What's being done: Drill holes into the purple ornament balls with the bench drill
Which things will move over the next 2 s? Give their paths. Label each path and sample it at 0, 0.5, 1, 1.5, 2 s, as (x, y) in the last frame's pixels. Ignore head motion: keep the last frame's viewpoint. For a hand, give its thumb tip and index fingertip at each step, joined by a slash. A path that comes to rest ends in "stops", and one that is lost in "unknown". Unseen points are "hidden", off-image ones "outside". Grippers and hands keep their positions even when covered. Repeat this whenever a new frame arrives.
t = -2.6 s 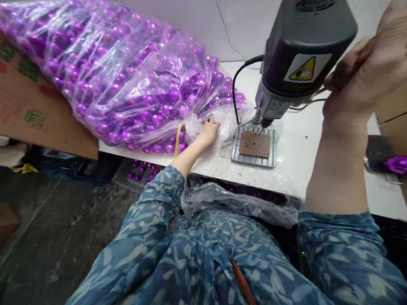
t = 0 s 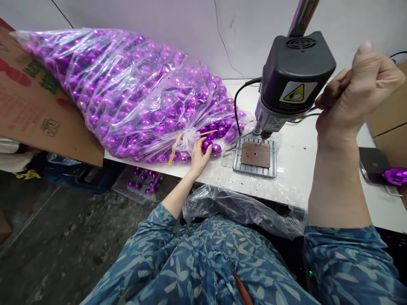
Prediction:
purple ornament ball: (207, 146) (210, 141) (215, 135) (233, 142) (235, 149)
left hand: (211, 146)/(207, 138) (216, 138)/(216, 129) (218, 135)/(216, 129) (224, 137)/(236, 137) (233, 142)/(238, 147)
right hand: (364, 37)/(343, 87) (367, 36)/(343, 85) (365, 39)/(346, 86) (378, 16)/(345, 86) (381, 38)/(349, 85)

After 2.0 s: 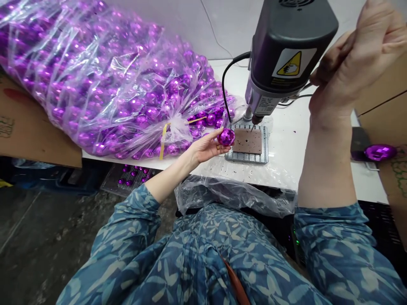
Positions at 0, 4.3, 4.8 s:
purple ornament ball: (226, 136) (174, 186) (182, 190)
drill lever with red knob: (340, 64) (326, 53) (326, 53)
left hand: (224, 129)/(229, 134) (173, 187)/(178, 175) (190, 192)/(188, 186)

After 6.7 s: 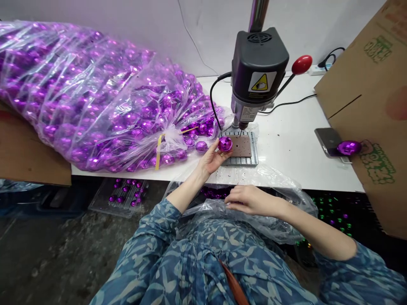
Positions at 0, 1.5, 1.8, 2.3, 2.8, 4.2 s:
purple ornament ball: (225, 144) (231, 137) (234, 139) (239, 142) stops
drill lever with red knob: (300, 66) (298, 67) (299, 67) (299, 64) (300, 65) (300, 100)
clear plastic collection bag: (243, 208) (242, 198) stops
left hand: (219, 139)/(223, 139) (235, 137)/(228, 132) (236, 142)/(232, 134) (241, 150)/(238, 137) stops
right hand: (224, 206)/(224, 205) (307, 14)/(296, 39) (306, 16)/(296, 48) (293, 14)/(293, 53) (292, 31)/(298, 55) (327, 63)/(291, 94)

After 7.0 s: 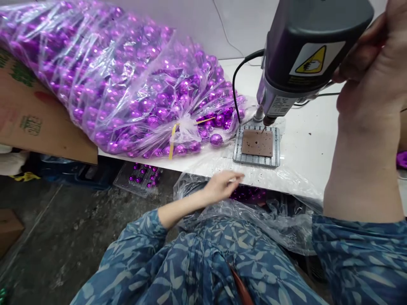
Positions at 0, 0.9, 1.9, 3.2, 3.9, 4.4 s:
purple ornament ball: hidden (224, 120) (250, 134) (259, 139) stops
drill lever with red knob: (369, 59) (377, 55) (375, 56) (380, 55) (358, 98) (342, 116)
left hand: (239, 178)/(244, 178) (218, 113)/(226, 115) (253, 136)/(249, 128) (262, 146)/(258, 134) stops
right hand: outside/(362, 41) outside/(366, 42) outside/(362, 45) outside/(365, 45) (394, 55)/(343, 102) (359, 96)/(339, 124)

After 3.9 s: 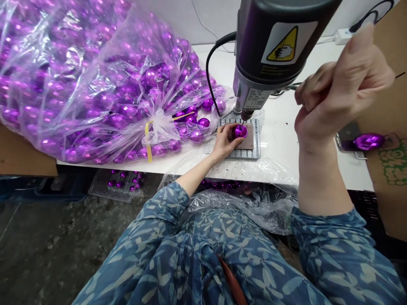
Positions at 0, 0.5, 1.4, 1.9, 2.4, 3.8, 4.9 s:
purple ornament ball: (240, 130) (241, 130) (240, 130) (222, 193) hidden hidden hidden
purple ornament ball: hidden hidden hidden hidden hidden (218, 127) (234, 127)
drill lever with red knob: (331, 86) (315, 106) (344, 61) hidden hidden (355, 32) (354, 34)
left hand: (244, 138)/(239, 125) (245, 138)/(239, 126) (244, 137)/(238, 126) (225, 198)/(226, 187) (223, 189)/(225, 184) (214, 118)/(224, 124) (236, 130)/(233, 120)
right hand: (370, 35)/(316, 91) (332, 85)/(313, 113) outside/(320, 68) unknown

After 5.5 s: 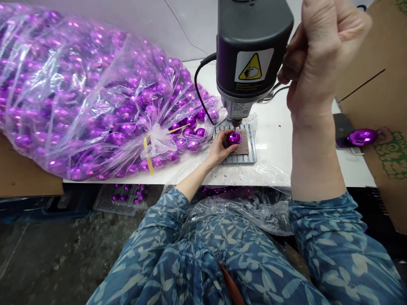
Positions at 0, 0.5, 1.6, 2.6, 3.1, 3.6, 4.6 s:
purple ornament ball: (234, 137) (233, 137) (234, 138) (228, 150) (213, 195) hidden hidden
drill lever with red knob: (310, 51) (305, 77) (286, 120) (302, 54) (301, 58) (300, 56) (306, 54)
left hand: (238, 145)/(234, 131) (238, 145)/(233, 132) (238, 145)/(233, 132) (235, 160)/(230, 147) (218, 198)/(219, 186) (198, 128)/(203, 128) (191, 110)/(197, 113)
right hand: outside/(297, 44) (325, 21)/(297, 74) (290, 106)/(290, 126) outside/(295, 48) outside/(296, 53) outside/(297, 51) outside/(289, 52)

